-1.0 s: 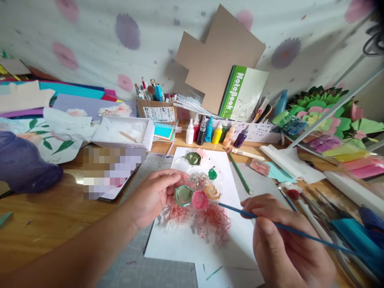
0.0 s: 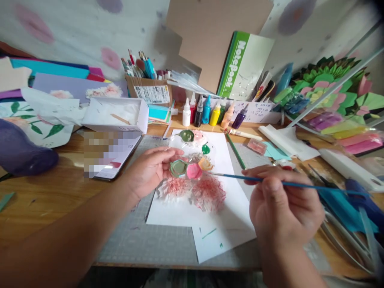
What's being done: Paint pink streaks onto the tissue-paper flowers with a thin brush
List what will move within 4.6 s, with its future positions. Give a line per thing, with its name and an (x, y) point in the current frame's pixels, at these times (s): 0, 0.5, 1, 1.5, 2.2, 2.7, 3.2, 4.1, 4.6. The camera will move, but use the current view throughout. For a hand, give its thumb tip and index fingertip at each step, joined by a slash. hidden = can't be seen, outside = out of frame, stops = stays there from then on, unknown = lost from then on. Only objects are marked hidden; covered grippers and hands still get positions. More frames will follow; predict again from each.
thin blue paintbrush: (283, 183) (276, 261) (259, 254) (261, 250) (267, 248) (268, 246) (264, 246) (265, 240) (266, 238)
right hand: (267, 180)/(266, 182) (238, 236)/(235, 242) (233, 231)/(227, 238) (233, 227)/(226, 232) (237, 230)/(230, 235) (239, 226)/(232, 228) (237, 227)/(230, 233) (235, 222)/(231, 225) (236, 220)/(231, 222)

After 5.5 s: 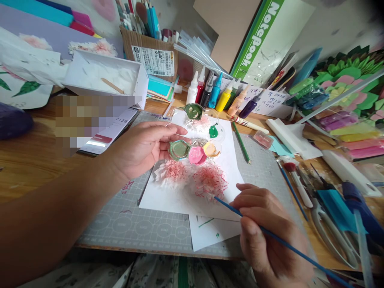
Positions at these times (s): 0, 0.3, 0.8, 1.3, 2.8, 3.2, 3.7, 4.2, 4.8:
clear plastic paint palette: (194, 134) (194, 133) (194, 134) (194, 134) (195, 138) (197, 141) (193, 135) stops
thin blue paintbrush: (279, 239) (269, 239) (276, 240) (288, 241) (299, 196) (288, 196) (295, 211) (284, 213) (273, 213)
left hand: (179, 128)/(184, 132) (179, 128)/(183, 131) (179, 127)/(183, 131) (179, 127)/(183, 132) (184, 133)/(187, 137) (185, 134)/(188, 138) (181, 128)/(183, 133) (183, 130)/(184, 133) (182, 132)/(184, 134)
right hand: (240, 217)/(238, 217) (236, 216)/(230, 219) (234, 215)/(231, 217) (243, 218)/(242, 220) (254, 183)/(254, 181) (250, 183)/(250, 183) (261, 200)/(255, 207) (239, 200)/(238, 203) (232, 202)/(228, 206)

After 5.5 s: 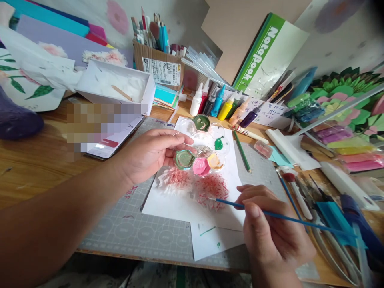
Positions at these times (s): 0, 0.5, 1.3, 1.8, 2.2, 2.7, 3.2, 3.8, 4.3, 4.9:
thin blue paintbrush: (282, 217) (296, 219) (283, 220) (297, 232) (295, 229) (300, 223) (292, 218) (285, 208) (282, 207) (297, 227)
right hand: (245, 205)/(243, 211) (258, 207)/(255, 213) (246, 209)/(247, 213) (251, 215)/(254, 219) (252, 212)/(254, 217) (258, 210)/(260, 217) (257, 207)/(258, 216) (259, 202)/(257, 212) (257, 200)/(257, 207) (261, 212)/(259, 222)

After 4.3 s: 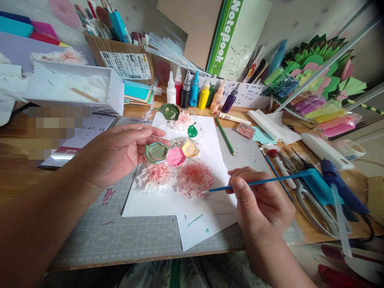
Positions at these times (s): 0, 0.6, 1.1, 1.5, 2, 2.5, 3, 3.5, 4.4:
clear plastic paint palette: (172, 135) (172, 134) (171, 135) (171, 135) (172, 133) (171, 132) (177, 142) (176, 140) (174, 138)
thin blue paintbrush: (256, 183) (266, 200) (262, 214) (267, 213) (273, 206) (268, 189) (240, 193) (273, 187) (257, 182)
left hand: (154, 130)/(159, 132) (154, 131)/(161, 134) (155, 130)/(160, 134) (154, 130)/(159, 133) (155, 131)/(158, 132) (155, 133)/(160, 132) (162, 137)/(167, 139) (161, 137)/(165, 138) (158, 134)/(161, 136)
right hand: (234, 181)/(233, 188) (235, 192)/(233, 202) (226, 203)/(226, 209) (239, 199)/(234, 208) (232, 194)/(229, 202) (244, 184)/(244, 194) (225, 189)/(218, 192) (263, 184)/(261, 188) (234, 178)/(234, 188)

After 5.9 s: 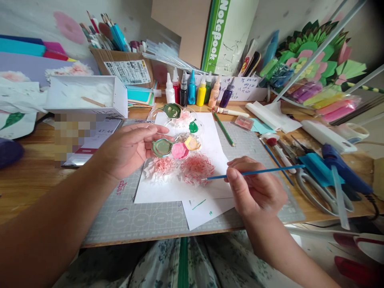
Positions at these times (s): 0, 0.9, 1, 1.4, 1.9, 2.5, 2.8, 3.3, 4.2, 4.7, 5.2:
clear plastic paint palette: (175, 131) (176, 132) (176, 131) (176, 131) (176, 131) (175, 130) (175, 131) (175, 131) (175, 130) (177, 135) (180, 140)
thin blue paintbrush: (253, 172) (250, 169) (249, 168) (249, 170) (247, 169) (249, 168) (248, 168) (255, 167) (243, 170) (286, 173) (270, 169)
left hand: (159, 129)/(163, 131) (159, 129)/(164, 130) (159, 128)/(163, 130) (160, 128)/(163, 130) (160, 129)/(163, 130) (158, 128)/(162, 129) (160, 127)/(164, 130) (159, 128)/(164, 130) (159, 128)/(162, 129) (163, 130)/(166, 134) (166, 133)/(170, 138)
right hand: (227, 172)/(230, 183) (225, 170)/(228, 180) (224, 170)/(226, 178) (225, 170)/(227, 183) (224, 170)/(226, 181) (228, 167)/(230, 180) (227, 167)/(232, 183) (232, 166)/(234, 178) (226, 169)/(231, 184) (255, 169)/(251, 173) (241, 166)/(239, 166)

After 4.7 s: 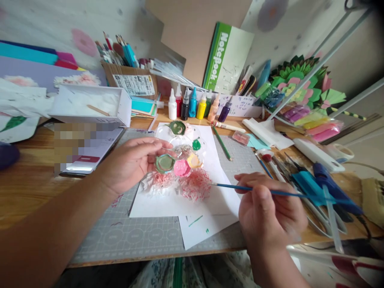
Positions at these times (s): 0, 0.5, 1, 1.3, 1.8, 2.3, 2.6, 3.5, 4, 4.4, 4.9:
thin blue paintbrush: (281, 193) (265, 189) (255, 203) (253, 202) (254, 203) (250, 204) (247, 206) (248, 204) (259, 201) (265, 191) (258, 195)
left hand: (166, 143)/(168, 147) (169, 146)/(171, 150) (166, 145)/(168, 146) (165, 144)/(168, 146) (165, 145)/(167, 146) (165, 145)/(169, 146) (165, 144)/(169, 146) (165, 145)/(169, 145) (165, 145)/(169, 145) (162, 142)/(163, 141) (160, 141)/(161, 140)
right hand: (252, 187)/(248, 191) (239, 184)/(237, 184) (227, 198)/(228, 208) (227, 197)/(228, 208) (227, 198)/(227, 208) (222, 199)/(222, 208) (220, 204)/(219, 209) (222, 200)/(222, 209) (236, 196)/(233, 205) (244, 188)/(243, 199) (237, 193)/(235, 202)

